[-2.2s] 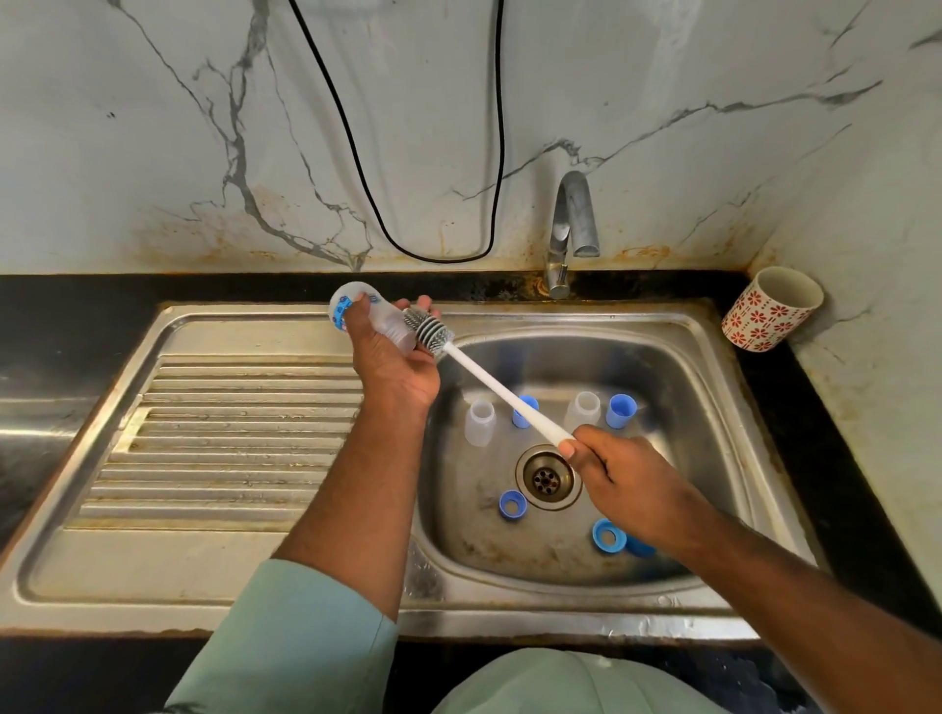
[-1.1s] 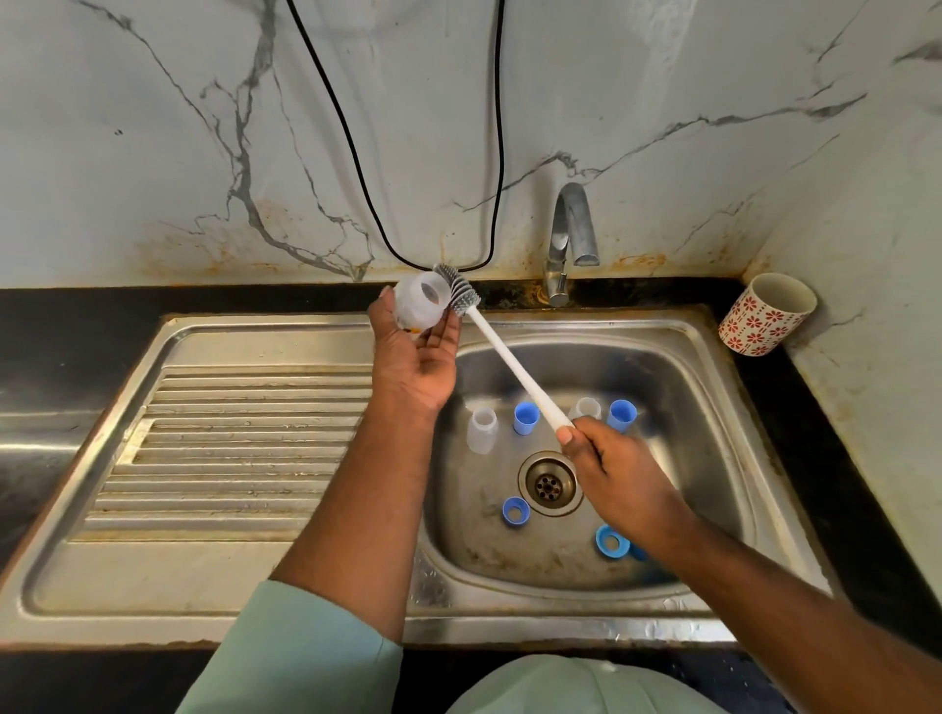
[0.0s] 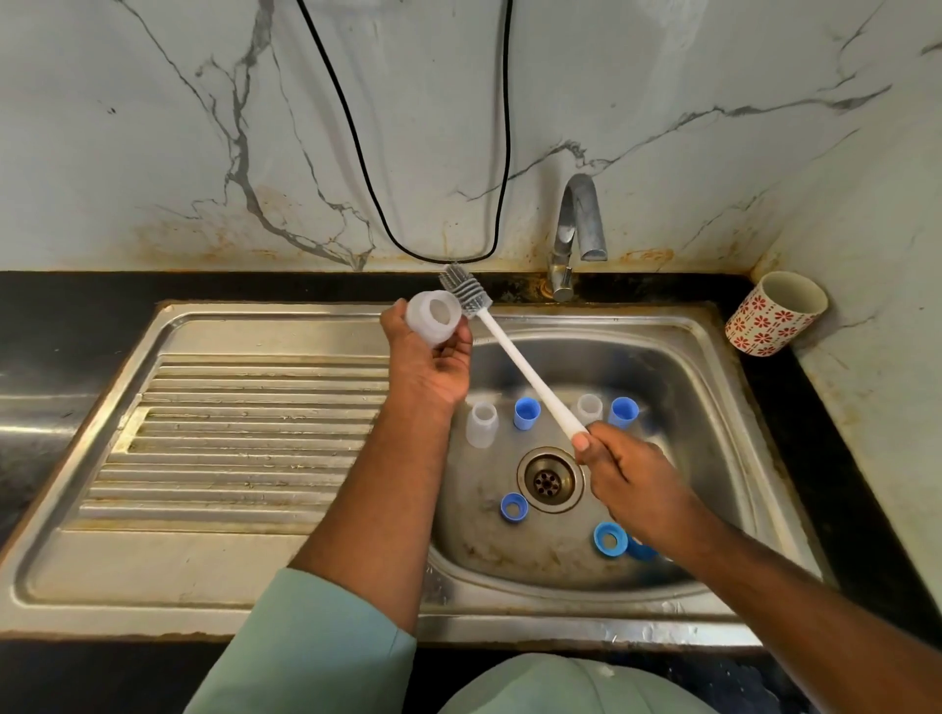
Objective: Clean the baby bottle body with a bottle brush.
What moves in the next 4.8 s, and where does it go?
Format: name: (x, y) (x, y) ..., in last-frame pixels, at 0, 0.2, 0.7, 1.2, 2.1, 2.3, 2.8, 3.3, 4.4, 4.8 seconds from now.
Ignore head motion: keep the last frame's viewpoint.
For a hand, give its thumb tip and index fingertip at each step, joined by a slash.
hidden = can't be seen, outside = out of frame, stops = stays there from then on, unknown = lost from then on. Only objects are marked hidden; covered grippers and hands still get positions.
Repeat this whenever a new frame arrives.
white bottle brush with grey bristles: (536, 381) (529, 374) (538, 380) (539, 402) (487, 393) (479, 385) (476, 362) (471, 383) (481, 376) (479, 358)
translucent baby bottle with colourful print: (433, 317) (451, 320) (462, 339) (426, 333) (396, 318) (398, 317) (423, 321) (404, 327) (389, 300) (413, 308)
left hand: (415, 294)/(445, 313) (437, 297)/(463, 314) (439, 280)/(470, 302) (405, 287)/(442, 311) (388, 287)/(390, 312) (381, 283)/(390, 304) (401, 290)/(421, 307) (374, 286)/(397, 305) (359, 280)/(390, 289) (402, 279)/(396, 300)
right hand: (574, 431)/(575, 463) (563, 422)/(566, 454) (581, 436)/(588, 458) (591, 456)/(603, 473) (519, 439)/(537, 472) (513, 431)/(527, 463) (510, 404)/(522, 443) (503, 423)/(520, 465) (511, 419)/(528, 463) (509, 394)/(521, 438)

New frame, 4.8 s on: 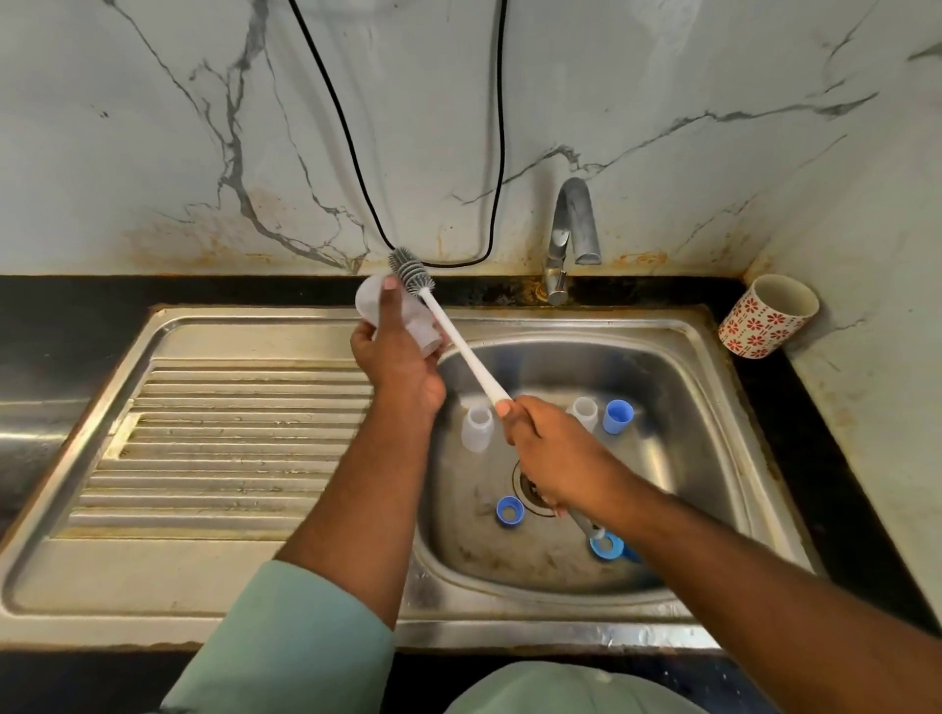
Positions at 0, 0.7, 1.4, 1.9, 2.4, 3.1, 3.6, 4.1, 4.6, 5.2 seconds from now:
white bottle brush with grey bristles: (474, 362) (458, 407) (464, 366) (519, 398) (524, 402) (472, 412) (474, 379) (484, 377) (491, 408) (485, 403)
translucent baby bottle with colourful print: (408, 312) (366, 309) (397, 321) (413, 369) (417, 370) (381, 336) (419, 339) (417, 330) (390, 334) (386, 332)
left hand: (396, 283)/(391, 304) (351, 306)/(383, 317) (380, 298)/(393, 315) (407, 345)/(445, 360) (397, 341)/(442, 362) (359, 319)/(378, 331) (408, 307)/(405, 329) (408, 303)/(411, 321) (375, 310)/(392, 313) (385, 301)/(365, 323)
right hand: (504, 398)/(516, 442) (483, 447)/(506, 487) (492, 406)/(506, 443) (557, 425)/(569, 442) (559, 436)/(576, 465) (501, 449)/(520, 486) (502, 412)/(516, 453) (507, 415)/(521, 446) (518, 451)/(537, 456) (522, 464)/(520, 402)

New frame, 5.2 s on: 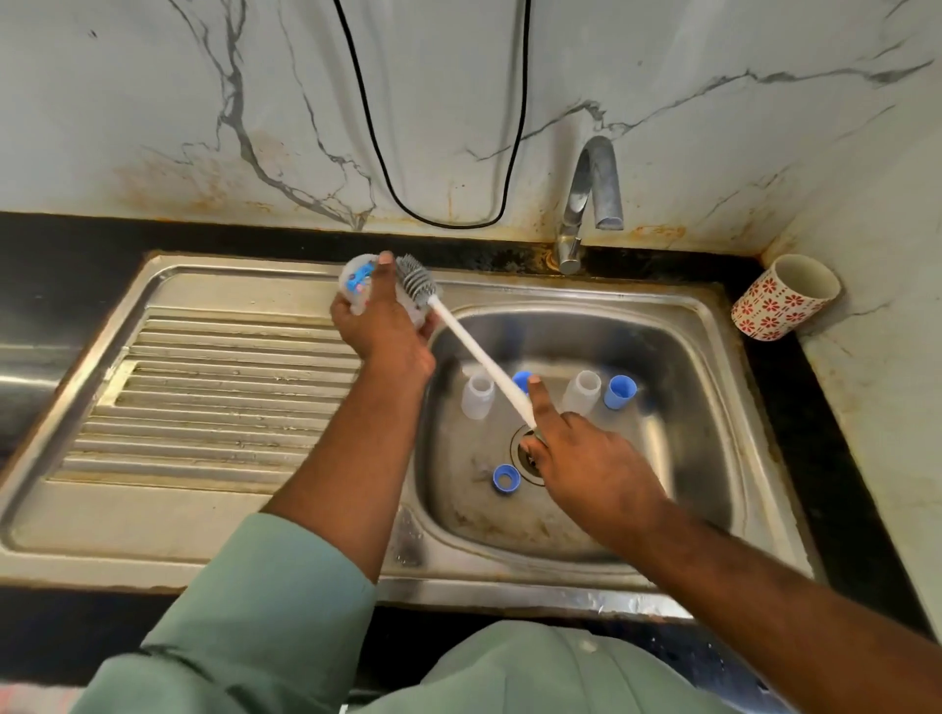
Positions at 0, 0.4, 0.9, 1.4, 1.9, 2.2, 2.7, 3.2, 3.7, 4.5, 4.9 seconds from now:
white bottle brush with grey bristles: (492, 368) (484, 331) (510, 335) (512, 354) (504, 367) (509, 363) (500, 366) (516, 341) (527, 348) (551, 365) (549, 380)
translucent baby bottle with colourful print: (391, 290) (411, 287) (439, 280) (418, 279) (389, 262) (399, 265) (406, 273) (442, 279) (441, 277) (462, 296) (458, 302)
left hand: (392, 256)/(370, 279) (409, 254)/(379, 271) (442, 248)/(428, 263) (413, 249)/(427, 251) (379, 224)/(398, 228) (391, 228)/(403, 234) (413, 238)/(398, 252) (467, 314)/(433, 253) (459, 310)/(432, 249) (460, 321)/(451, 257) (466, 331)/(446, 269)
right hand: (526, 432)/(527, 369) (530, 395)/(518, 326) (541, 391)/(534, 331) (544, 418)/(533, 351) (536, 436)/(527, 364) (535, 434)/(526, 360) (529, 437)/(522, 362) (547, 403)/(540, 337) (556, 414)/(544, 348) (572, 423)/(554, 373) (575, 439)/(562, 391)

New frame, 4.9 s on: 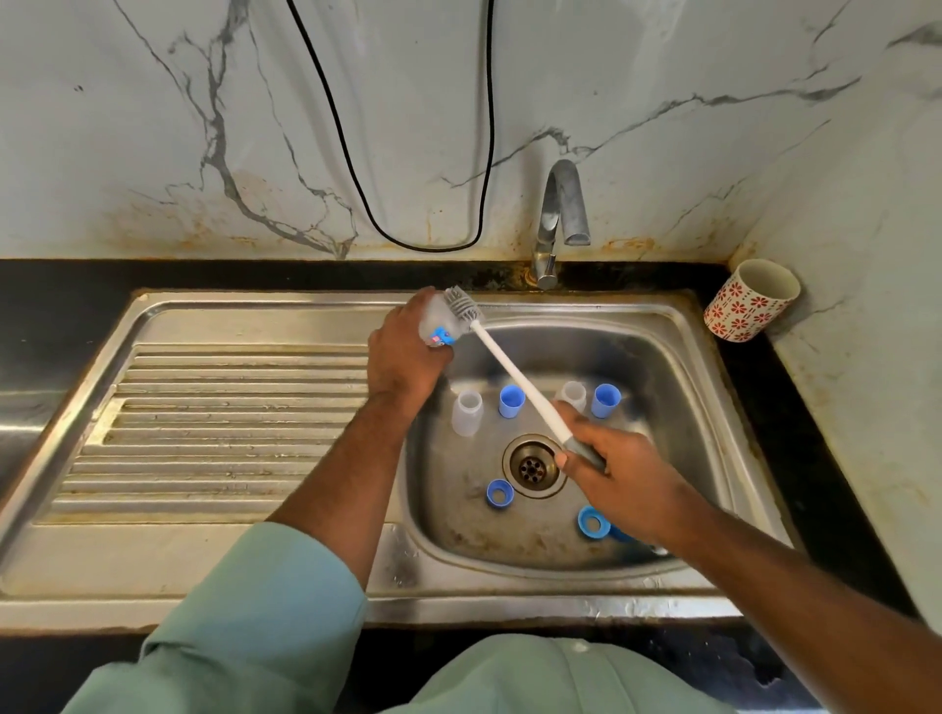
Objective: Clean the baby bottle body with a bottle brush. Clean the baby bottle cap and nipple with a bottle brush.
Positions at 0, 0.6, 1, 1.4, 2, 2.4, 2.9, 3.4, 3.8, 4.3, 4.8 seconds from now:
white bottle brush with grey bristles: (530, 390) (538, 409) (545, 397) (553, 412) (583, 421) (590, 415) (620, 415) (635, 420) (615, 413) (569, 420) (568, 407)
translucent baby bottle with colourful print: (440, 321) (444, 337) (470, 352) (483, 350) (478, 432) (475, 476) (472, 521) stops
blue bottle collar ring: (499, 493) (499, 493) (499, 493) (499, 493) (499, 493) (499, 493) (510, 492) (540, 431) (480, 356) (436, 355) (432, 361)
left hand: (450, 349)/(428, 291) (452, 358)/(427, 305) (496, 377)/(470, 327) (511, 381)/(474, 316) (480, 521)/(483, 485) (490, 547)/(485, 499) (509, 490)/(514, 470) (551, 427)/(545, 418) (476, 340)/(494, 344) (434, 343)/(443, 347) (430, 346)/(436, 355)
right hand: (559, 445)/(542, 400) (565, 463)/(558, 415) (570, 448)/(557, 399) (579, 453)/(563, 411) (592, 472)/(593, 426) (599, 466)/(600, 422) (626, 465)/(630, 420) (656, 479)/(649, 429) (686, 469)/(657, 424) (627, 459)/(608, 426) (625, 435)/(606, 411)

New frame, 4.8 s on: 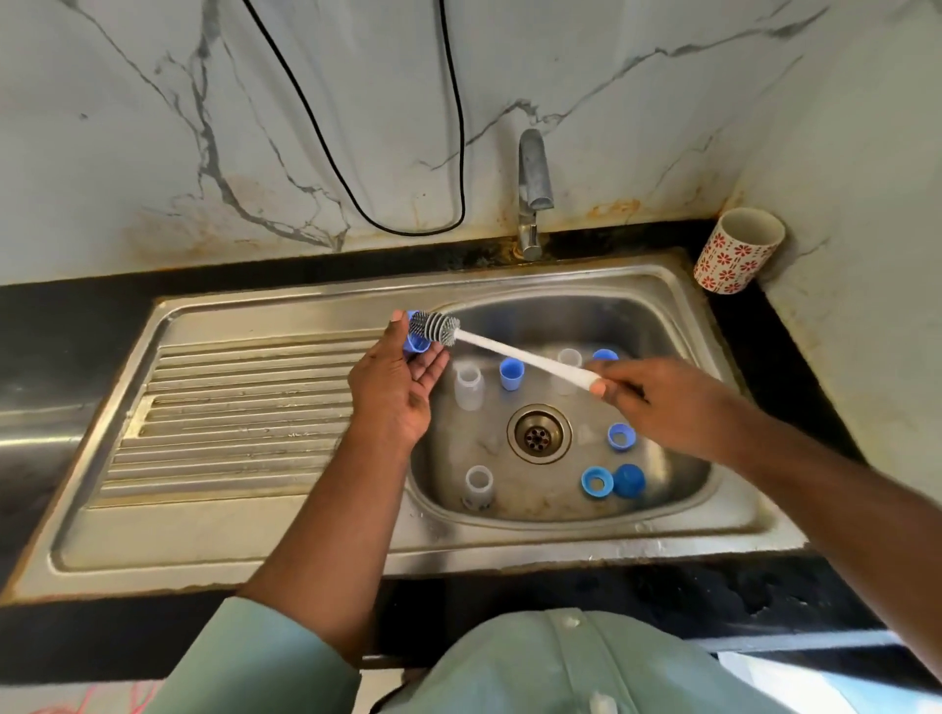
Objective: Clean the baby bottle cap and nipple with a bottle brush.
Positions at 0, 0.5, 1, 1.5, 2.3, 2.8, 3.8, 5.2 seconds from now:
white bottle brush with grey bristles: (542, 362) (519, 364) (522, 348) (515, 365) (526, 374) (531, 372) (530, 378) (528, 389)
blue bottle collar ring: (415, 333) (392, 337) (389, 324) (386, 328) (392, 347) (395, 361) (394, 358) (391, 373)
left hand: (411, 319)/(419, 327) (390, 322)/(395, 330) (387, 311)/(394, 323) (386, 316)/(390, 324) (392, 329)/(397, 338) (397, 328)/(408, 344) (392, 333)/(403, 347) (385, 342)/(394, 358)
right hand: (593, 382)/(580, 364) (557, 381)/(546, 374) (563, 360)/(554, 356) (553, 382)/(545, 377) (570, 383)/(561, 376) (576, 382)/(554, 358) (577, 385)/(564, 379) (583, 405)/(563, 396)

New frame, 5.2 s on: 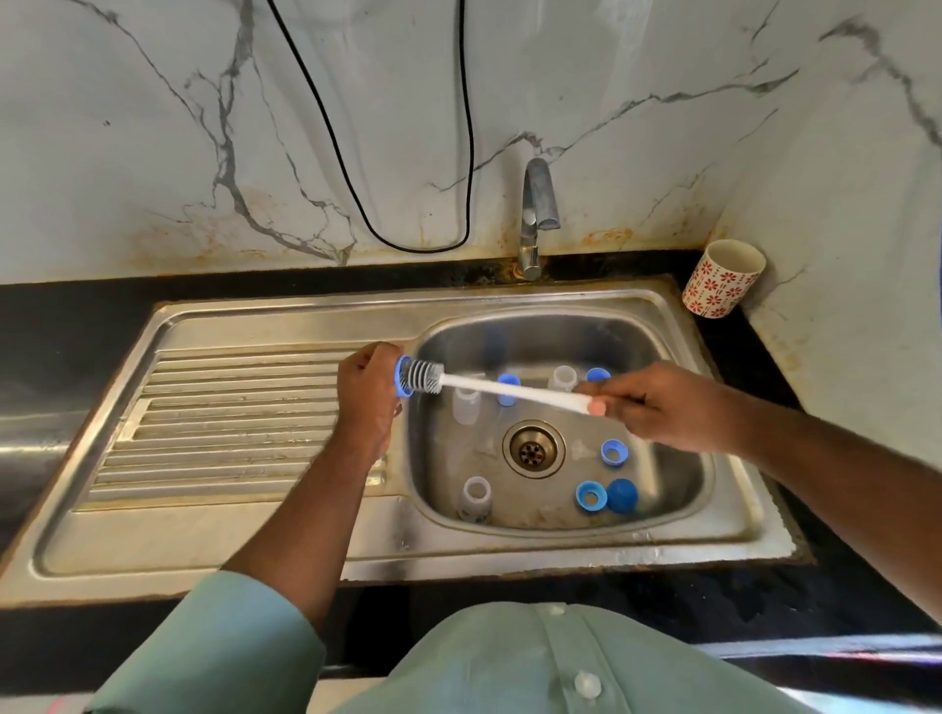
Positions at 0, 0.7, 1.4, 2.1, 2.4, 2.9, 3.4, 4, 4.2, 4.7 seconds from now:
white bottle brush with grey bristles: (536, 395) (516, 399) (511, 396) (509, 394) (509, 399) (494, 401) (492, 408) (488, 402) (489, 403) (478, 409)
blue bottle collar ring: (402, 377) (398, 338) (384, 336) (390, 340) (388, 344) (379, 348) (377, 355) (382, 353) (385, 355) (377, 360)
left hand: (396, 348)/(405, 363) (393, 336)/(397, 337) (369, 325)/(386, 323) (384, 326)/(391, 331) (393, 327)/(406, 322) (377, 326)/(397, 321) (370, 321)/(396, 330) (373, 316)/(393, 320) (375, 319)/(396, 324) (364, 329)/(393, 335)
right hand: (588, 410)/(568, 402) (562, 433)/(541, 428) (556, 429)/(532, 419) (555, 425)/(531, 410) (553, 435)/(534, 426) (540, 435)/(533, 442) (534, 438)/(526, 451) (530, 433)/(519, 441) (530, 435)/(518, 448) (518, 438)/(514, 462)

